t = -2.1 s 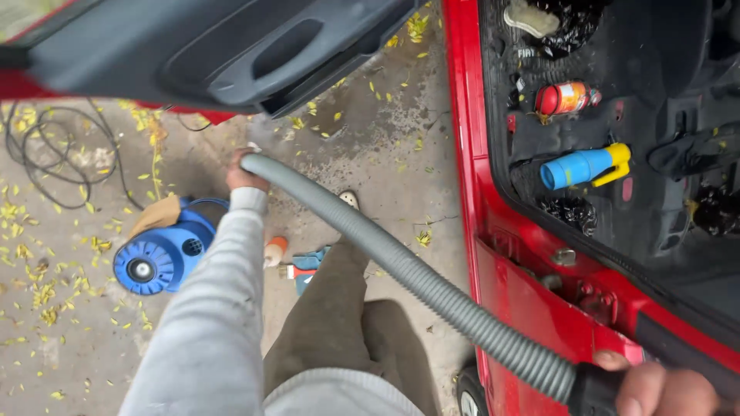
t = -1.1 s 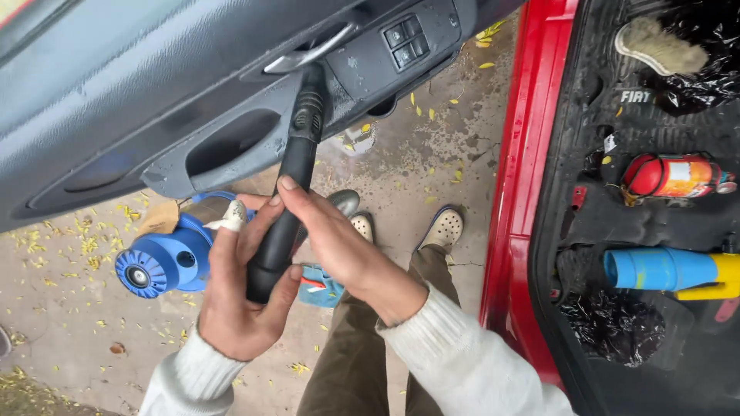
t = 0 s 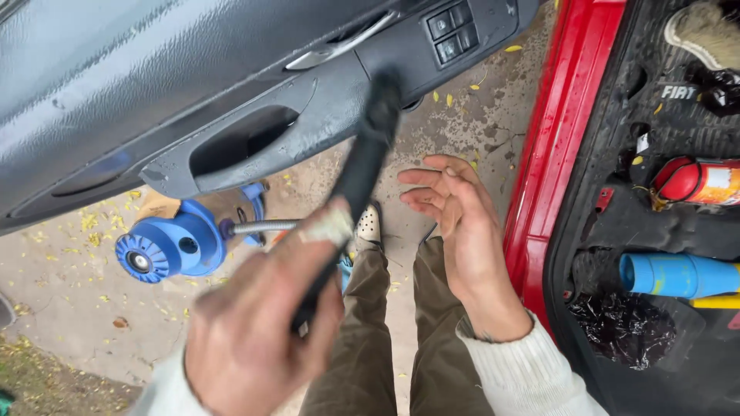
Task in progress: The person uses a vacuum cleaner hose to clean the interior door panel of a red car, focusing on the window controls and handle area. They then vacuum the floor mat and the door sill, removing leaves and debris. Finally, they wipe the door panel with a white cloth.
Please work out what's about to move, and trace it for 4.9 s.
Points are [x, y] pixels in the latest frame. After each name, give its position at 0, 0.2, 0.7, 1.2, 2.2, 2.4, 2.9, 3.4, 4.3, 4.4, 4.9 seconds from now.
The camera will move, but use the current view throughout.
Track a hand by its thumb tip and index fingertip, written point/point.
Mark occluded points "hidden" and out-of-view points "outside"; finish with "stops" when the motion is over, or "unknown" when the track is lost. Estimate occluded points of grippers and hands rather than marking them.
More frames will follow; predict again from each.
grey vacuum hose with black nozzle: [358, 173] [341, 149] [327, 143] [358, 185] [563, 74] [540, 57] [521, 107] [530, 69] [559, 89] [549, 91] [522, 97]
left hand: [323, 273]/[315, 220] [320, 269]/[315, 214] [306, 264]/[285, 209] [323, 286]/[313, 244] [487, 186]/[529, 129] [488, 168]/[522, 109] [451, 219]/[473, 190] [465, 179]/[497, 137] [518, 180]/[550, 144] [526, 180]/[553, 141] [485, 196]/[510, 163]
right hand: [454, 174]/[429, 160] [449, 179]/[426, 166] [444, 177]/[422, 163] [442, 181]/[422, 166] [551, 154]/[523, 138] [558, 155]/[533, 138] [553, 154]/[527, 139] [543, 154]/[516, 138] [601, 17]/[576, 4] [598, 8]/outside [558, 56]/[553, 18]

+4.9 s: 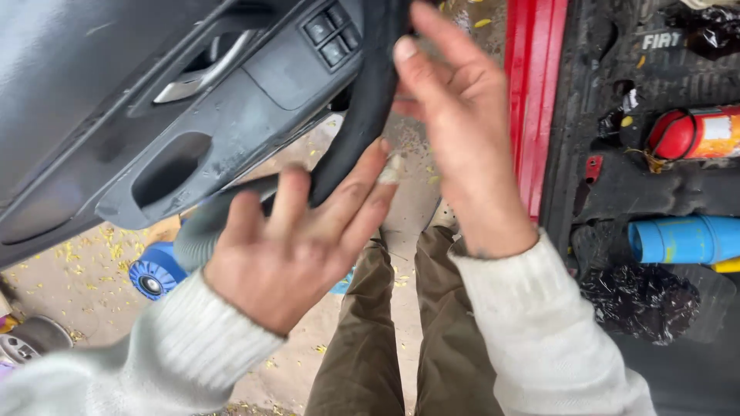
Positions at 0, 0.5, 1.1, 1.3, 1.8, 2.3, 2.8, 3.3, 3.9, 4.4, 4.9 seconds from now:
grey vacuum hose with black nozzle: [370, 104] [210, 214] [132, 268] [127, 267] [29, 322] [56, 309] [91, 328] [38, 313] [236, 295] [258, 253] [190, 191]
left hand: [344, 210]/[365, 174] [206, 312]/[231, 280] [126, 340]/[148, 324] [134, 320]/[128, 315] [47, 377]/[32, 367] [66, 371]/[30, 365] [96, 383]/[75, 377] [63, 370]/[33, 360] [165, 384]/[154, 388] [210, 348]/[200, 339] [200, 288]/[184, 258]
right hand: [398, 57]/[404, 14] [228, 186]/[240, 143] [139, 243]/[161, 197] [156, 237]/[174, 198] [177, 262]/[190, 227] [81, 238]/[50, 262] [111, 261]/[90, 274] [104, 256]/[90, 263] [336, 116]/[287, 117] [407, 117]/[364, 87] [473, 139]/[463, 104]

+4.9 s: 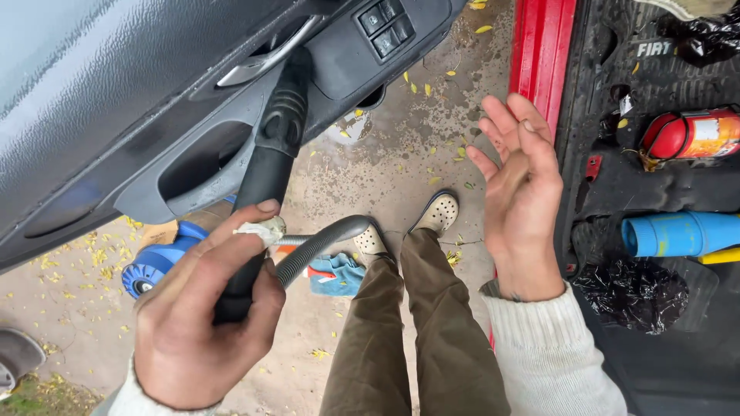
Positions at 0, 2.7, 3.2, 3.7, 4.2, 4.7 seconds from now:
grey vacuum hose with black nozzle: [268, 171] [439, 81] [604, 87] [719, 39] outside outside
left hand: [273, 270]/[266, 238] [409, 176]/[445, 137] [568, 227]/[603, 205] [511, 251]/[524, 247] [488, 233]/[512, 200] [557, 160]/[578, 152]

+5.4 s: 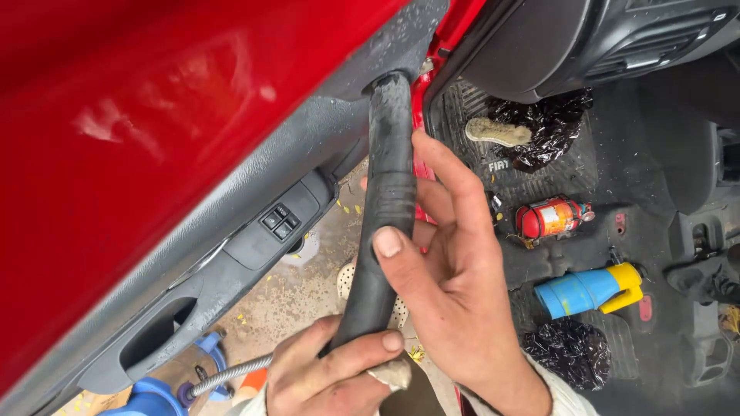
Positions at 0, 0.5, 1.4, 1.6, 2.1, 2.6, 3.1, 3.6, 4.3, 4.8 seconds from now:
grey vacuum hose with black nozzle: [387, 225] [360, 243] [401, 214] [531, 188] [383, 233] outside outside outside outside outside
left hand: [379, 364]/[382, 359] [363, 370]/[363, 362] [453, 383]/[465, 358] [536, 332]/[574, 299] [406, 341]/[425, 327] outside outside outside outside outside
right hand: [383, 233]/[421, 138] [358, 279]/[407, 168] [468, 251]/[445, 113] [544, 127]/[508, 41] [389, 208]/[383, 158] [401, 387]/[382, 296] outside outside outside outside

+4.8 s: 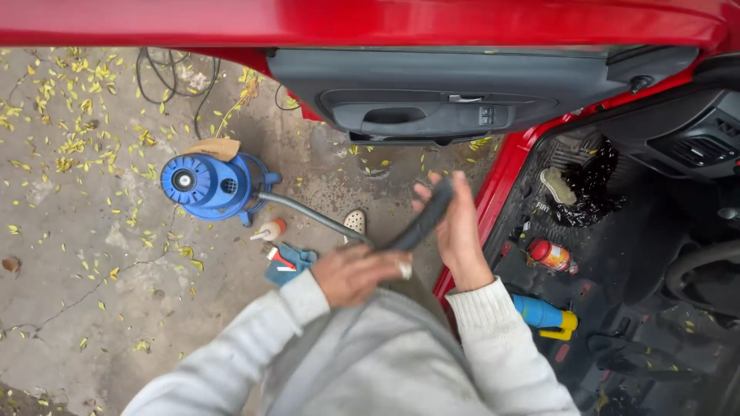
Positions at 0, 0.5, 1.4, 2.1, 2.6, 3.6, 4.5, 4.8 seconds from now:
grey vacuum hose with black nozzle: [419, 229] [357, 142] [312, 144] [463, 142] [513, 147] [458, 153] [401, 165] [456, 159]
left hand: [371, 271]/[398, 258] [330, 177]/[346, 171] [300, 178]/[306, 172] [438, 170]/[445, 163] [489, 166]/[499, 161] [436, 170]/[446, 170] [410, 147]/[412, 152] [441, 153]/[439, 154]
right hand: [447, 178]/[442, 168] [441, 199]/[453, 183] [432, 194]/[444, 177] [489, 201]/[501, 187] [534, 224]/[547, 214] [509, 229]/[520, 221] [397, 167]/[421, 145] [444, 156]/[456, 141]

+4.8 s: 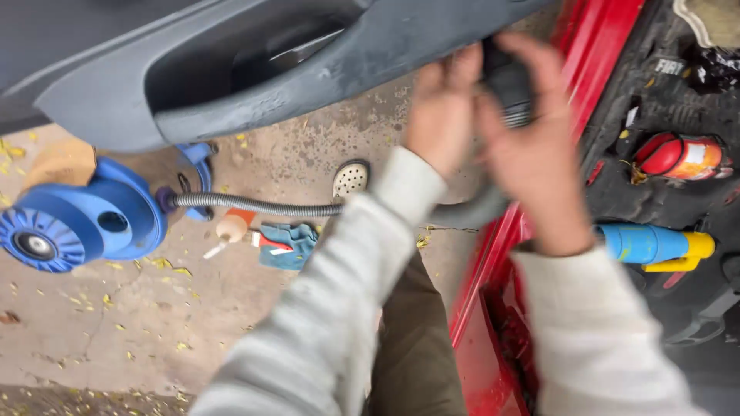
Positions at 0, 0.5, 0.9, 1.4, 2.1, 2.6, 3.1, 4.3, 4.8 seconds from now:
grey vacuum hose with black nozzle: [506, 81] [512, 45] [467, 52] [406, 77] [364, 101] [541, 31] [409, 76] [387, 81] [342, 125]
left hand: [456, 63]/[454, 60] [354, 200]/[333, 173] [350, 199]/[332, 173] [341, 196]/[328, 174] [341, 204]/[333, 183] [329, 207]/[324, 188] [320, 208]/[316, 190] [318, 185]/[311, 161] [341, 183]/[326, 154]
right hand: [473, 99]/[504, 42] [487, 66]/[493, 34] [435, 67]/[433, 35] [370, 88]/[377, 65] [346, 111]/[352, 74] [524, 58]/[533, 30] [404, 89]/[408, 58] [381, 95]/[380, 63] [349, 158]/[345, 117]

